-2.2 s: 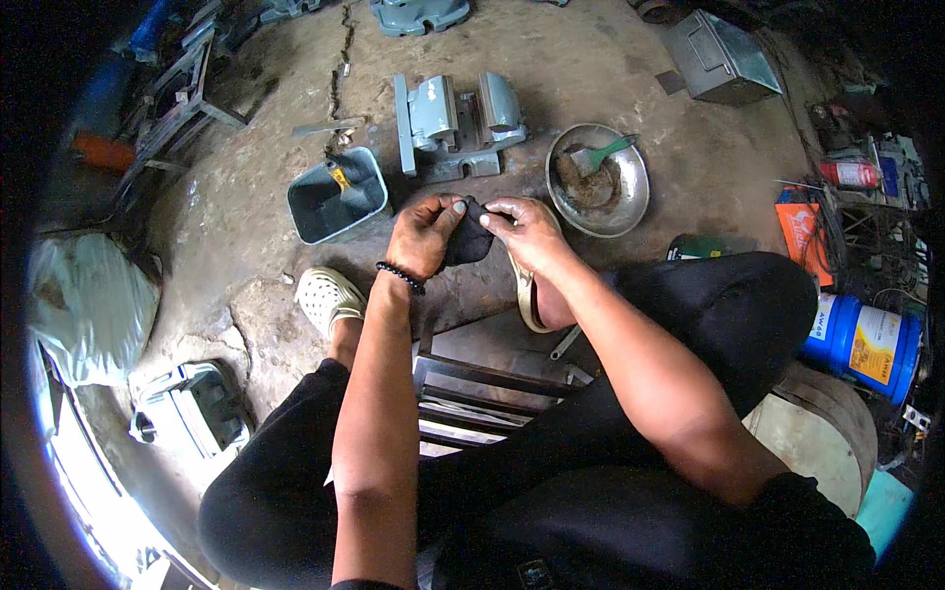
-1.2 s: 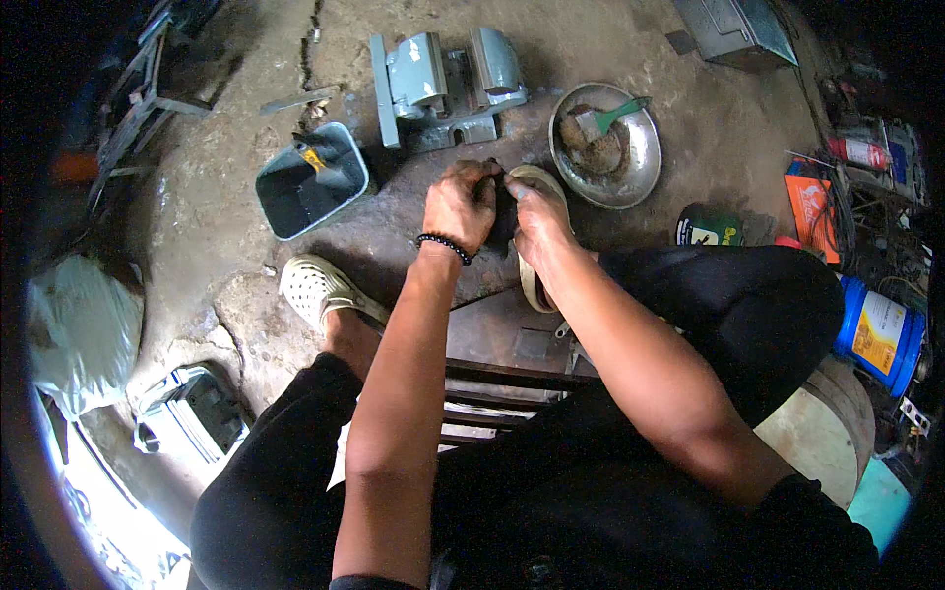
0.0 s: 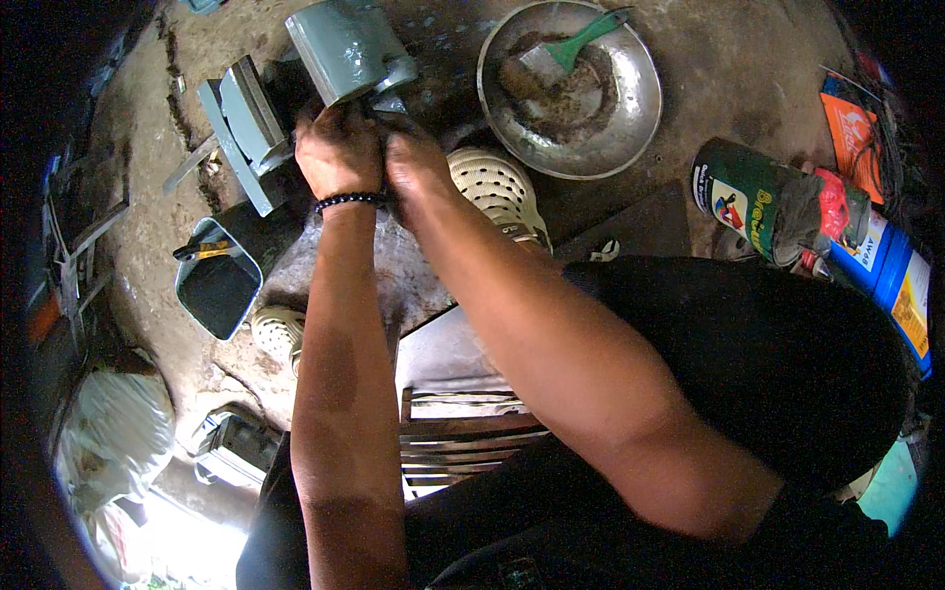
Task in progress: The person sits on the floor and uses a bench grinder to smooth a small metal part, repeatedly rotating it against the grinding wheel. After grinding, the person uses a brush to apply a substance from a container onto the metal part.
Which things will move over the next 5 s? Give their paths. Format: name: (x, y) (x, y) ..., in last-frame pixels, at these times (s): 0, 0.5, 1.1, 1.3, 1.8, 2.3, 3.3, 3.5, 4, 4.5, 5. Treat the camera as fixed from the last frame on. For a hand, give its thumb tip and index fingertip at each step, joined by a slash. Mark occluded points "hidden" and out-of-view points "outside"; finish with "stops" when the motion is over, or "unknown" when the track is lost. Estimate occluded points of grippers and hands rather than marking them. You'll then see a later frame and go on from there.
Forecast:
black cloth rag: (381, 142) (378, 146) (396, 153) (397, 152) (413, 161) (416, 169) (414, 176) (409, 162) (394, 159) stops
left hand: (357, 109)/(351, 102) (357, 108)/(350, 97) (368, 110)/(367, 87) (370, 106)/(370, 88) (379, 122)/(376, 106) (378, 132)/(374, 125) (372, 130)/(359, 99) (365, 110)/(360, 92) (362, 104)/(347, 90) (368, 108)/(367, 94) (375, 107)/(376, 88)
right hand: (372, 126)/(361, 119) (376, 126)/(361, 124) (386, 126)/(370, 125) (387, 116)/(366, 115) (404, 122)/(381, 126) (405, 138)/(383, 143) (402, 142)/(380, 143) (404, 123)/(383, 123) (388, 123)/(378, 119) (394, 136)/(384, 135) (391, 131)/(377, 130)

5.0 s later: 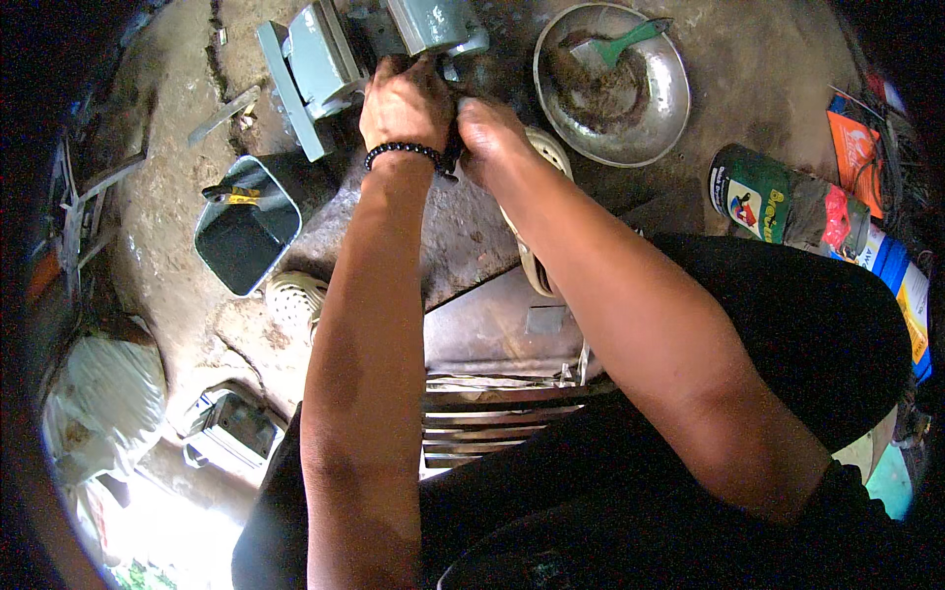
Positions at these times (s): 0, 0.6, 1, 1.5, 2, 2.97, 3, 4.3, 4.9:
black cloth rag: (452, 130) (471, 175) (458, 198) (449, 192) (460, 195) (453, 88) (455, 86) (455, 117) (463, 119)
left hand: (435, 75)/(435, 58) (447, 124)/(450, 107) (429, 150)/(421, 125) (415, 153)/(433, 156) (415, 153)/(402, 141) (420, 71)/(410, 69) (420, 68)/(410, 67) (413, 61)/(394, 84) (430, 62)/(399, 86)
right hand: (448, 99)/(432, 98) (475, 147)/(462, 149) (456, 164)/(438, 165) (461, 158)/(465, 132) (461, 160)/(462, 145) (450, 77)/(434, 88) (450, 76)/(435, 86) (430, 75)/(422, 86) (441, 83)/(425, 90)

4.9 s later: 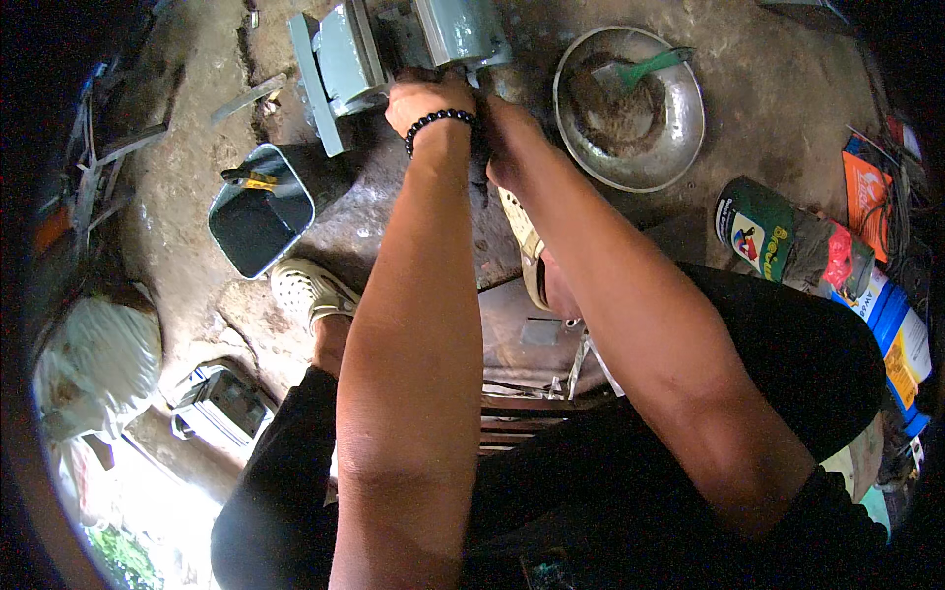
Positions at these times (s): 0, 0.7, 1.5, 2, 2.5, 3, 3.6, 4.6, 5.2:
black cloth rag: (480, 130) (452, 226) (482, 129) (489, 145) (455, 114) (457, 117) (439, 92) (449, 110) (450, 99)
left hand: (453, 70)/(422, 90) (428, 159)/(421, 156) (453, 95)/(446, 65) (459, 119)/(466, 85) (436, 101)/(423, 79) (438, 92)/(438, 75) (430, 94)/(424, 77) (436, 108)/(428, 102) (433, 101)/(429, 90)
right hand: (462, 92)/(446, 97) (447, 188)/(450, 181) (479, 107)/(476, 85) (485, 123)/(476, 109) (458, 113)/(461, 86) (463, 127)/(455, 80) (435, 123)/(457, 68) (470, 154)/(464, 73) (460, 144)/(459, 55)

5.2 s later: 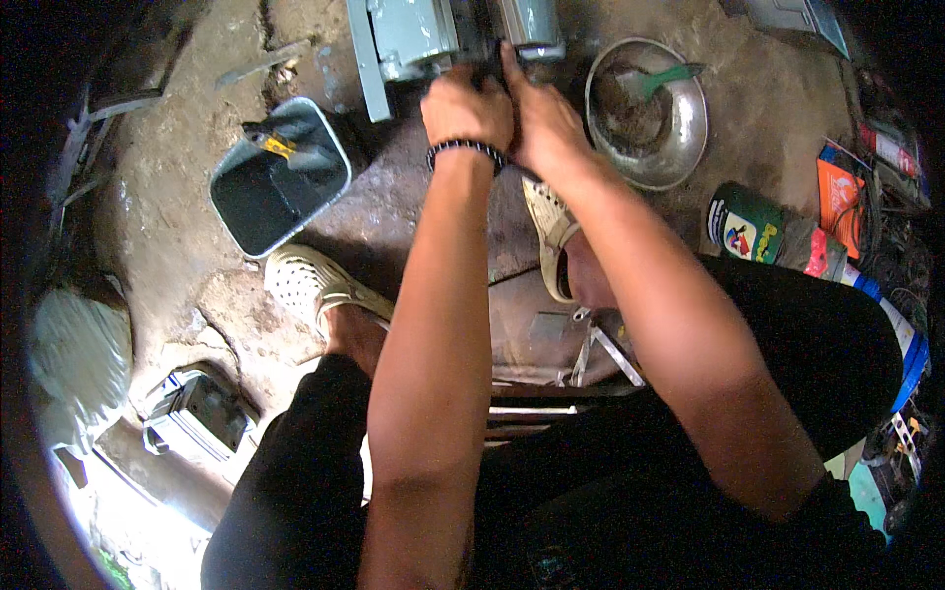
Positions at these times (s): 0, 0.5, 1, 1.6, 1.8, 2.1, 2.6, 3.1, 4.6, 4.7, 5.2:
black cloth rag: (498, 83) (492, 67) (499, 72) (503, 74) (502, 75) (501, 73) (503, 73) (494, 167) (500, 136) stops
left hand: (486, 81)/(477, 72) (484, 79)/(476, 77) (487, 75)/(479, 77) (494, 79)/(477, 79) (498, 80)/(480, 79) (494, 78)/(478, 79) (497, 73)/(481, 77) (473, 145)/(465, 146) (488, 92)/(471, 88) (489, 93)/(473, 90) (495, 92)/(475, 89)
right hand: (498, 129)/(511, 43) (495, 122)/(506, 37) (504, 121)/(506, 57) (504, 121)/(508, 50) (508, 120)/(507, 47) (506, 118)/(501, 47) (511, 113)/(511, 49) (503, 178)/(502, 138) (501, 82)/(480, 81) (504, 82)/(484, 81) (507, 83)/(490, 77)

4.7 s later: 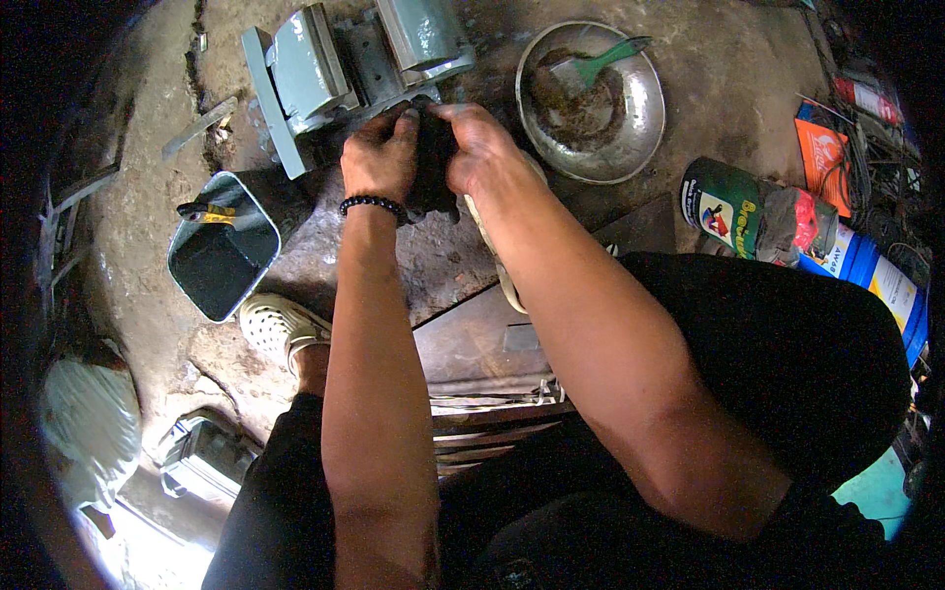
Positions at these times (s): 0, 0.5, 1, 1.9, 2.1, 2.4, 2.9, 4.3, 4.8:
left hand: (410, 117)/(398, 114) (416, 115)/(400, 113) (411, 110)/(396, 110) (410, 111)/(401, 114) (410, 113)/(400, 115) (411, 113)/(404, 115) (407, 116)/(405, 116) (415, 113)/(405, 111) (409, 129)/(398, 135)
right hand: (424, 102)/(404, 105) (431, 100)/(412, 98) (433, 94)/(421, 95) (426, 102)/(419, 79) (426, 106)/(420, 81) (423, 108)/(418, 80) (421, 109)/(421, 76) (428, 91)/(416, 93) (429, 100)/(423, 106)

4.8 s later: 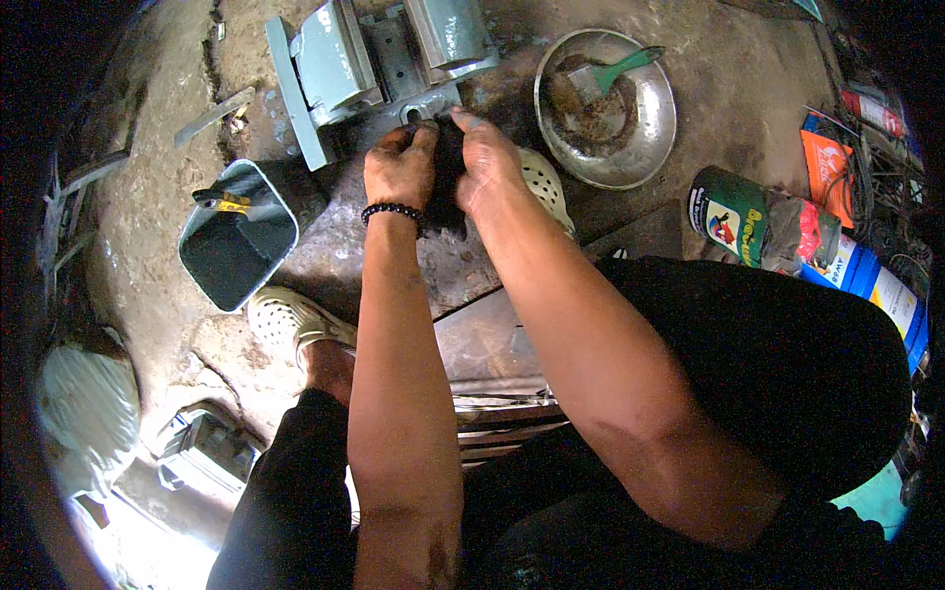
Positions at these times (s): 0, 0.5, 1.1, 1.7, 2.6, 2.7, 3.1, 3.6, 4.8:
black cloth rag: (446, 171) (446, 165) (442, 160) (447, 152) (445, 148) (442, 150) (438, 151) (429, 163) (467, 194)
left hand: (429, 127)/(416, 133) (424, 118)/(417, 128) (424, 109)/(415, 121) (425, 104)/(419, 113) (420, 101)/(418, 109) (419, 100)/(415, 110) (417, 101)/(416, 110) (411, 116)/(407, 128) (436, 131)/(437, 132)
right hand: (452, 99)/(443, 105) (439, 92)/(439, 98) (450, 87)/(443, 93) (454, 83)/(443, 80) (457, 86)/(449, 83) (452, 88)/(446, 81) (451, 91)/(452, 76) (445, 105)/(445, 87) (465, 148)/(444, 159)

